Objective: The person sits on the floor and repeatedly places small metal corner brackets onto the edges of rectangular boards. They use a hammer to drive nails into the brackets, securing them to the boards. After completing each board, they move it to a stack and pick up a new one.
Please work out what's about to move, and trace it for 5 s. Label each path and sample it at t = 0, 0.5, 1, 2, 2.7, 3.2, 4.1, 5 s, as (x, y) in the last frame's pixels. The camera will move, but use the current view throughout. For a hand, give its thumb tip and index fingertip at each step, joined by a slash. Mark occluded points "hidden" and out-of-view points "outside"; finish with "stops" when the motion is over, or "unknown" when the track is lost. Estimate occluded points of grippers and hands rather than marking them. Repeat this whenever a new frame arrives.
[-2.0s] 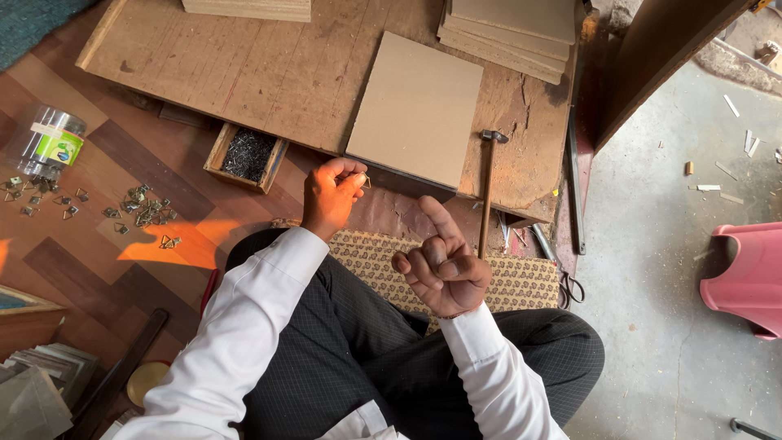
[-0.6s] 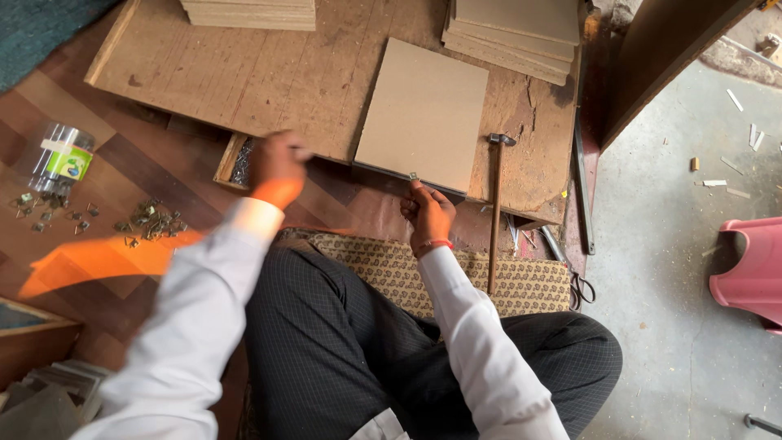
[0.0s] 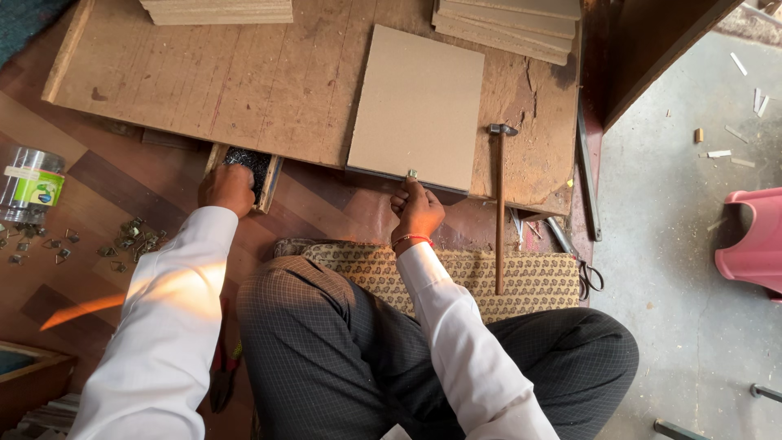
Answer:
left hand: (245, 192)/(254, 185) (243, 166)/(245, 167) (410, 165)/(411, 164) (409, 149)/(408, 149) (411, 170)/(415, 168) stops
right hand: (412, 177)/(407, 186) (412, 178)/(407, 186) (414, 176)/(411, 188) (410, 177)/(405, 186) (410, 180)/(405, 187) (411, 179)/(403, 186) (409, 186)/(404, 184) (489, 214)/(508, 208)

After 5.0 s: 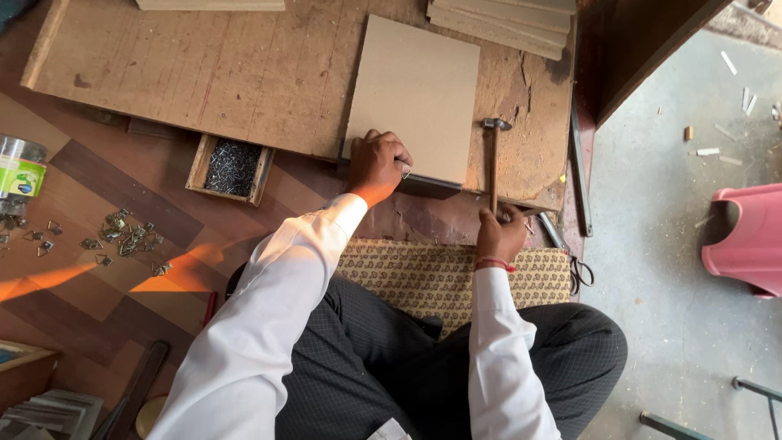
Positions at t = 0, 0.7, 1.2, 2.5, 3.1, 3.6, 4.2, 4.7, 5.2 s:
small hammer with wooden handle: (494, 193) (491, 196) (491, 196) (489, 201) (444, 231) (441, 232) (451, 232) (447, 231) (445, 232)
left hand: (407, 164)/(407, 167) (408, 165)/(407, 165) (409, 167)/(410, 168) (413, 166)/(413, 169) (414, 167)/(413, 167) (411, 165)/(413, 168) (342, 136)/(343, 135) (231, 176)/(236, 175) (260, 144)/(257, 149)
right hand: (482, 209)/(501, 203) (418, 183)/(408, 191) (410, 181)/(404, 181) (476, 215)/(474, 214) (445, 272)/(456, 248) (446, 271)/(459, 250) (445, 266)/(453, 248) (438, 264)/(445, 247) (438, 264)/(442, 245)

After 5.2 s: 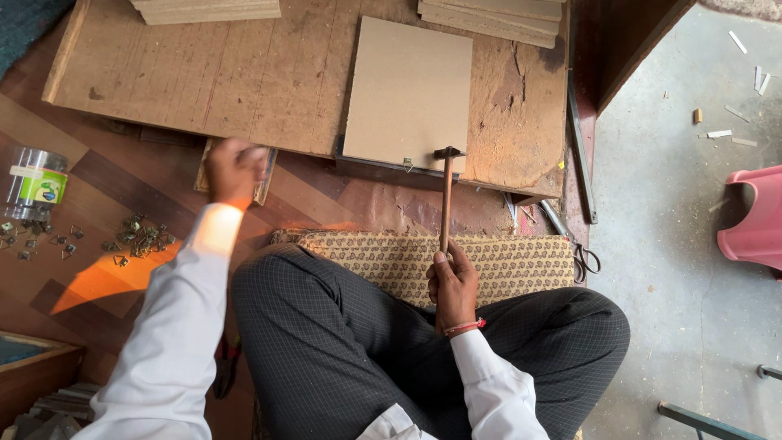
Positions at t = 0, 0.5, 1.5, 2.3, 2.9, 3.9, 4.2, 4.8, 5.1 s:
small hammer with wooden handle: (445, 222) (444, 221) (442, 217) (453, 211) (432, 209) (461, 216) (446, 222) (438, 221) (435, 220)
left hand: (263, 145)/(261, 151) (400, 157)/(401, 154) (403, 161)/(404, 162) (400, 156)/(402, 157) (388, 154)/(393, 151) (405, 171)/(409, 163) (390, 161)/(379, 169) (397, 156)/(389, 168) (395, 159)/(388, 171)
right hand: (439, 254)/(443, 236) (437, 254)/(439, 236) (441, 258)/(454, 233) (451, 256)/(462, 228) (436, 252)/(446, 225) (454, 255)/(465, 232) (447, 260)/(458, 235) (445, 265)/(451, 236) (444, 263)/(450, 237)

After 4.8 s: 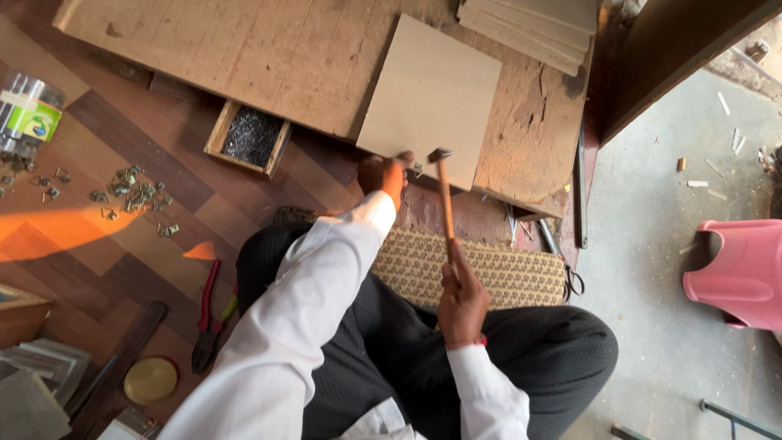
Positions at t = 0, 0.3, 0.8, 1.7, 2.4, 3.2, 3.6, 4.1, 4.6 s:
small hammer with wooden handle: (448, 224) (446, 222) (440, 226) (504, 229) (464, 224) (447, 222) (462, 213) (445, 222) (444, 221)
rectangular beige board: (430, 101) (430, 103) (430, 101) (441, 43) (431, 103) stops
left hand: (411, 153)/(401, 164) (408, 156)/(399, 167) (408, 152)/(401, 164) (398, 118)/(399, 97) (388, 161)/(378, 133) (396, 155)/(401, 137) stops
right hand: (448, 267)/(459, 240) (447, 266)/(458, 240) (444, 266)/(452, 240) (477, 257)/(496, 239) (447, 260)/(460, 238) (453, 258)/(460, 233) (462, 258)/(472, 232) (453, 266)/(461, 241) (456, 259)/(464, 233)

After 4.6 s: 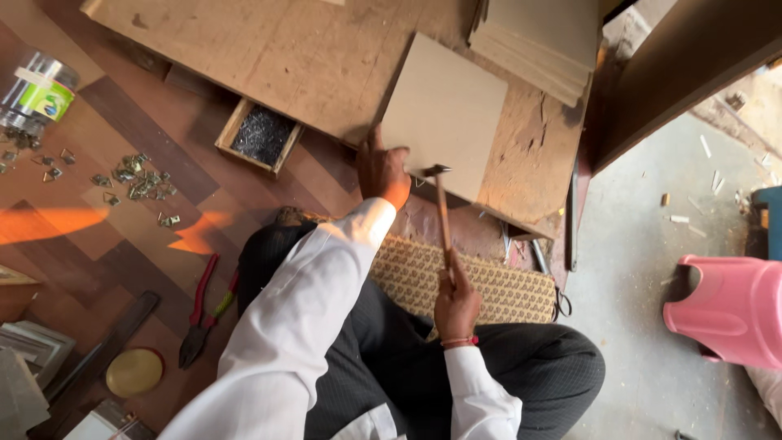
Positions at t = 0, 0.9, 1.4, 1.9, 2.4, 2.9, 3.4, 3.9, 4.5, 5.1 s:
small hammer with wooden handle: (445, 232) (485, 247) (483, 255) stops
rectangular beige board: (440, 116) (434, 118) (413, 111) (496, 131) (478, 186) outside (552, 14) stops
left hand: (402, 170)/(408, 153) (403, 169)/(398, 172) (408, 149)/(400, 143) (437, 173)/(440, 167) (429, 155)/(441, 158) (572, 29)/(565, 23) (359, 29)/(355, 21) outside outside outside
right hand: (451, 271)/(461, 247) (475, 263)/(475, 249) (479, 258)/(493, 252) (488, 205)/(487, 202) (587, 228)/(571, 215) (554, 219)/(545, 209) (537, 215)/(529, 210) (513, 212)/(506, 208) stops

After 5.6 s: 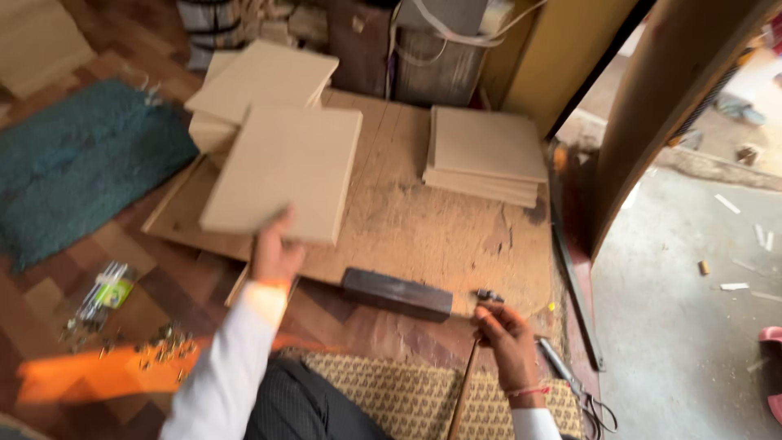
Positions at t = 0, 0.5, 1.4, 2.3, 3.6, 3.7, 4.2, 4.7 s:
rectangular beige board: (285, 172) (439, 280) (380, 341) (391, 282) (385, 220) (384, 217) (389, 220) (385, 225)
large metal scissors: (578, 392) (578, 392) (567, 380) (579, 357) (454, 296) (448, 292) (441, 278) (423, 259)
left hand: (289, 214)/(289, 206) (397, 333)/(420, 338) (369, 329)/(343, 254) (365, 262)/(336, 219) (376, 188)/(350, 129) (377, 189)/(351, 130) (386, 196)/(366, 139) (382, 195)/(361, 135)
right hand: (480, 310)/(477, 303) (464, 325)/(460, 307) (574, 410)/(582, 384) (554, 396)/(548, 379) (446, 329)/(469, 297) (438, 331)/(466, 288) (428, 321)/(457, 281) (413, 299)/(444, 259)

